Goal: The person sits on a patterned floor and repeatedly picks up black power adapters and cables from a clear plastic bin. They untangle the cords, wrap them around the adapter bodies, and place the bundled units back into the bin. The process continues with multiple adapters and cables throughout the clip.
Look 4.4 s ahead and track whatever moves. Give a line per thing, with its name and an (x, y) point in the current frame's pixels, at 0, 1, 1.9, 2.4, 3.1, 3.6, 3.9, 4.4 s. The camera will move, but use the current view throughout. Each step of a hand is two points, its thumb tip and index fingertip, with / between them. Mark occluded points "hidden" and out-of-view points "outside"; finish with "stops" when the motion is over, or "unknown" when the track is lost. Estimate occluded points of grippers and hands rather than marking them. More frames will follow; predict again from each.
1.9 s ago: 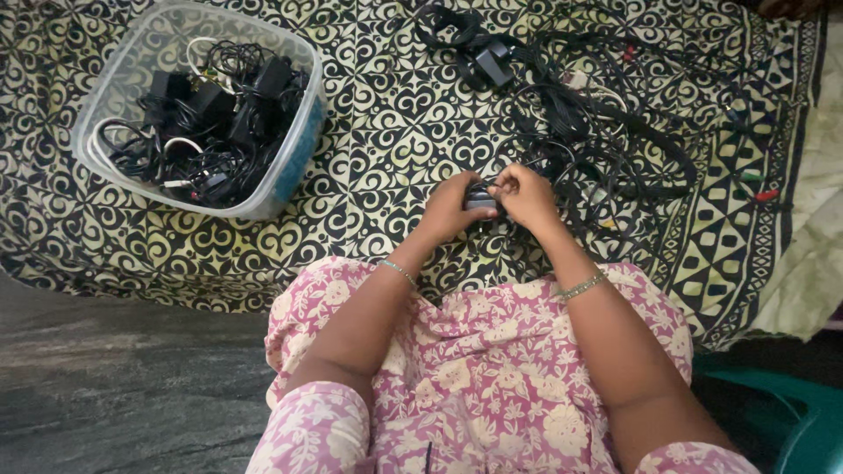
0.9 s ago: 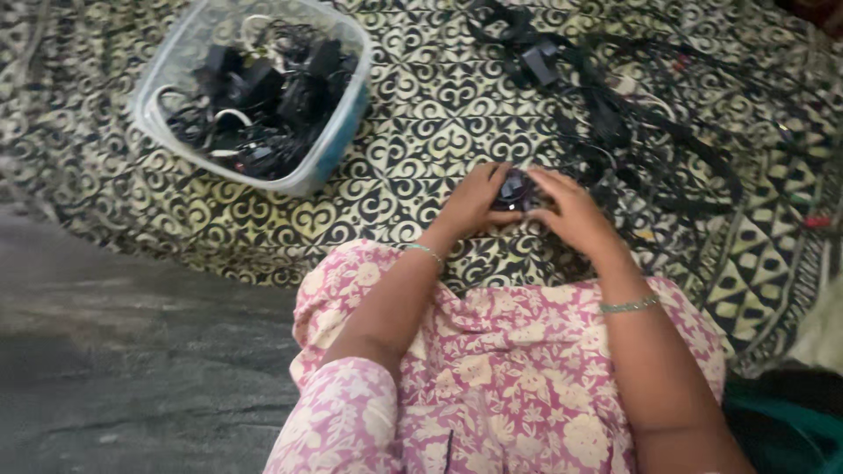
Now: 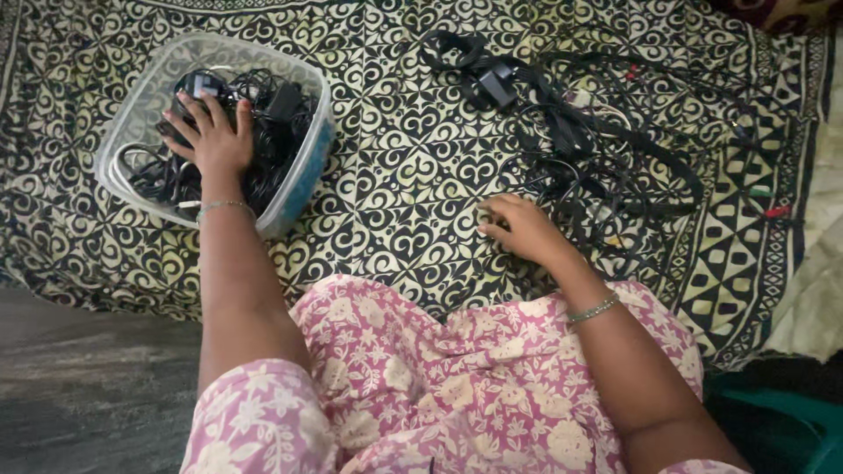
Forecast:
coiled black cable: hidden (565, 206) (544, 189) (467, 192) (480, 179) (489, 184) (484, 185) (474, 189)
left hand: (245, 103)/(198, 90) (477, 239)/(462, 199) (482, 240)/(466, 202) (480, 196)/(467, 183) (459, 183)/(466, 165) (474, 195)/(480, 174) (479, 201)/(476, 182) (451, 187)/(459, 188)
right hand: (481, 230)/(481, 208) (615, 147)/(613, 141) (526, 184)/(542, 181) (527, 158)/(518, 152) (491, 194)/(515, 158) (482, 192)/(498, 171) (493, 188)/(503, 168) (490, 205)/(491, 176)

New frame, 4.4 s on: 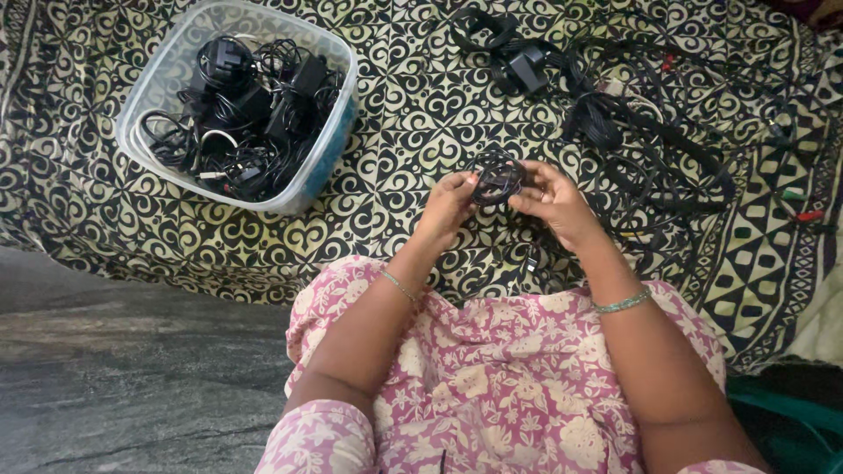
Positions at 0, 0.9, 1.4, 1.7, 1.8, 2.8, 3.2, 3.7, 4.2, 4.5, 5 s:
coiled black cable: (498, 180) (508, 170) (502, 175) (508, 156) (500, 151) (565, 184) (494, 178) (506, 173) (474, 165) (446, 151) (518, 192)
left hand: (473, 176)/(481, 178) (470, 169)/(474, 169) (456, 157)/(440, 181) (458, 165)/(448, 140) (437, 154)/(405, 131) (372, 147)/(377, 148) (393, 153)/(401, 151) (490, 162)/(500, 178) (447, 156)/(477, 130) (450, 143)/(444, 102) (502, 179)/(514, 208)
right hand: (516, 198)/(518, 168) (563, 158)/(559, 154) (549, 180)/(550, 168) (580, 156)/(582, 153) (597, 152)/(600, 152) outside outside (522, 180)/(520, 158) (513, 169)/(510, 169) (470, 224)/(472, 219) (527, 191)/(543, 192)

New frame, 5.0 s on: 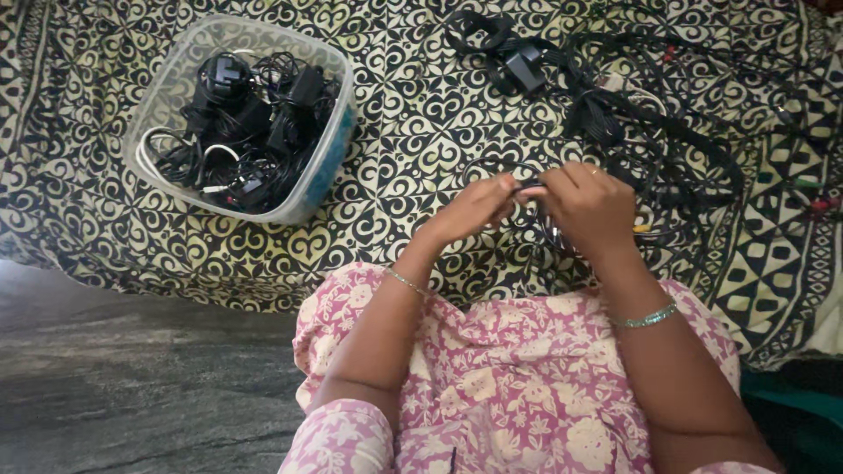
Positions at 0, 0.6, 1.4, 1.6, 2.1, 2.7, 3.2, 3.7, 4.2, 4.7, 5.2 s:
coiled black cable: (524, 188) (479, 166) (528, 186) (553, 212) (495, 173) (547, 214) (507, 188) (457, 163) (538, 218) (481, 178) (507, 205)
left hand: (507, 175)/(520, 205) (452, 134)/(478, 123) (532, 189)/(527, 203) (547, 201)/(551, 247) (496, 160)/(509, 137) (540, 207)/(541, 233) (498, 168)/(522, 186) (450, 149)/(466, 148) (538, 212)/(540, 244) (473, 157)/(497, 151) (512, 193)/(502, 199)
right hand: (533, 187)/(549, 187) (487, 197)/(497, 198) (548, 188)/(547, 193) (562, 180)/(569, 185) (493, 212)/(496, 206) (553, 170)/(568, 189) (521, 165)/(502, 185) (486, 222)/(497, 223) (555, 172)/(548, 187) (485, 227)/(493, 222) (511, 231)/(510, 233)

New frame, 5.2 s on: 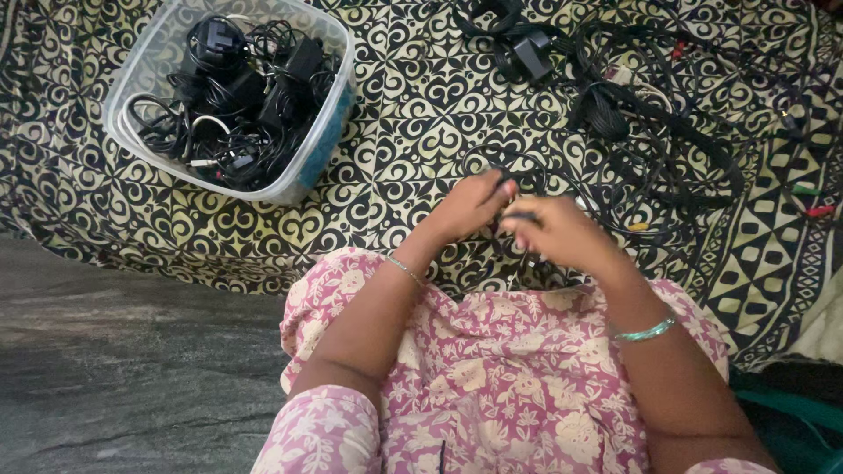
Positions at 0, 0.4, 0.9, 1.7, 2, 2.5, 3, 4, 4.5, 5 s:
coiled black cable: (506, 200) (526, 196) (515, 184) (512, 186) (512, 183) (518, 191) (518, 184) (506, 179) (511, 186) (504, 183)
left hand: (512, 188)/(501, 194) (519, 184)/(518, 218) (511, 170)/(520, 193) (497, 173)/(505, 169) (502, 168)/(503, 167) (525, 195)/(506, 192) (502, 171)/(492, 176) (494, 164)/(485, 160) (500, 164)/(497, 167) (481, 160)/(479, 166)
right hand: (509, 226)/(507, 228) (522, 201)/(532, 190) (518, 178)/(512, 186) (523, 173)/(524, 180) (525, 172)/(521, 176) (535, 174)/(529, 170) (544, 159)/(539, 149) (502, 196)/(514, 163) (517, 202)/(519, 171) (497, 193)/(497, 163)

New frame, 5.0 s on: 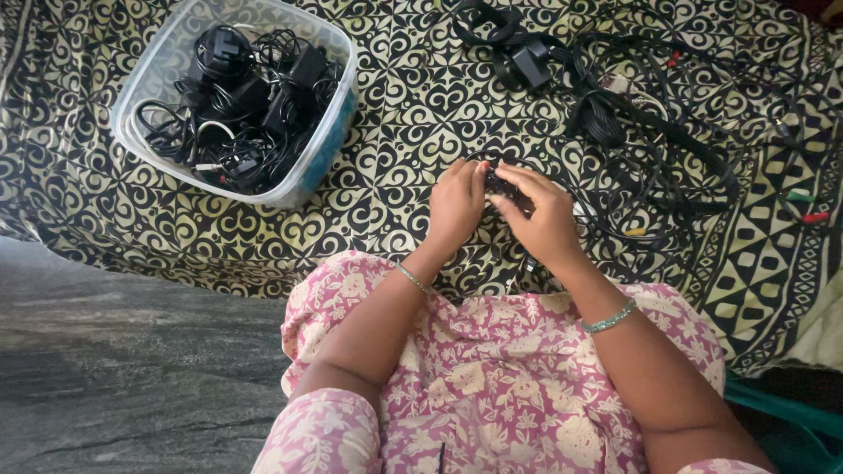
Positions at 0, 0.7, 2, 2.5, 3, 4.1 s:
coiled black cable: (504, 188) (355, 102) (257, 39) (230, 43) (230, 43) hidden
black power cord with plug: hidden hidden (548, 186) (547, 195) (537, 194) (385, 147)
black AV cable with yellow and white plugs: (635, 232) (635, 232) (635, 232) (635, 232) (635, 232) (533, 206)
left hand: (481, 166)/(480, 171) (354, 121)/(365, 92) (295, 28)/(259, 3) (484, 210)/(471, 171) (498, 207)/(493, 181) (407, 142)/(423, 137)
right hand: (497, 198)/(498, 168) (521, 188)/(519, 163) (531, 183)/(531, 174) (563, 167)/(565, 163) (536, 186)/(544, 172) (523, 215)/(521, 194)

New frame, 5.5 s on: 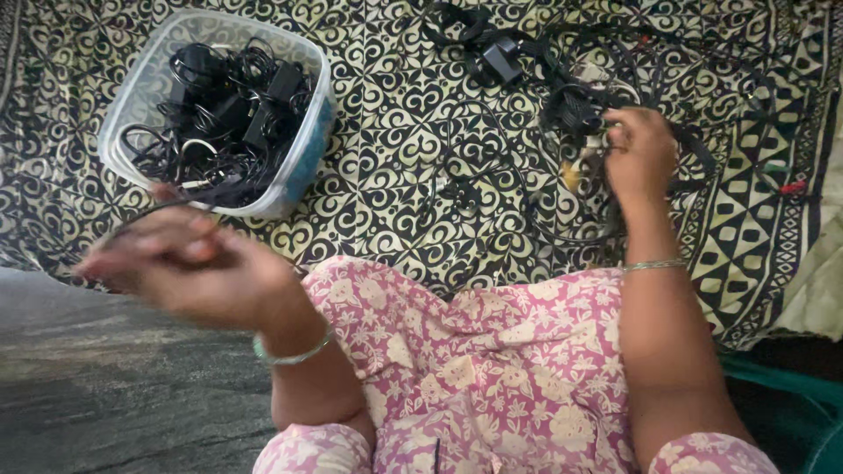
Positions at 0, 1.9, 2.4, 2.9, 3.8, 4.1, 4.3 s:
black power cord with plug: (454, 191) (475, 188) (445, 196) (451, 197) (479, 170) (485, 182) (521, 193)
black AV cable with yellow and white plugs: (580, 165) (462, 172) (416, 186) stops
left hand: (107, 271)/(153, 241) (466, 168)/(446, 168) (408, 135)/(386, 150) (462, 160)/(444, 164) (451, 157)/(475, 140) (476, 163)/(483, 131) (505, 192)/(518, 201)

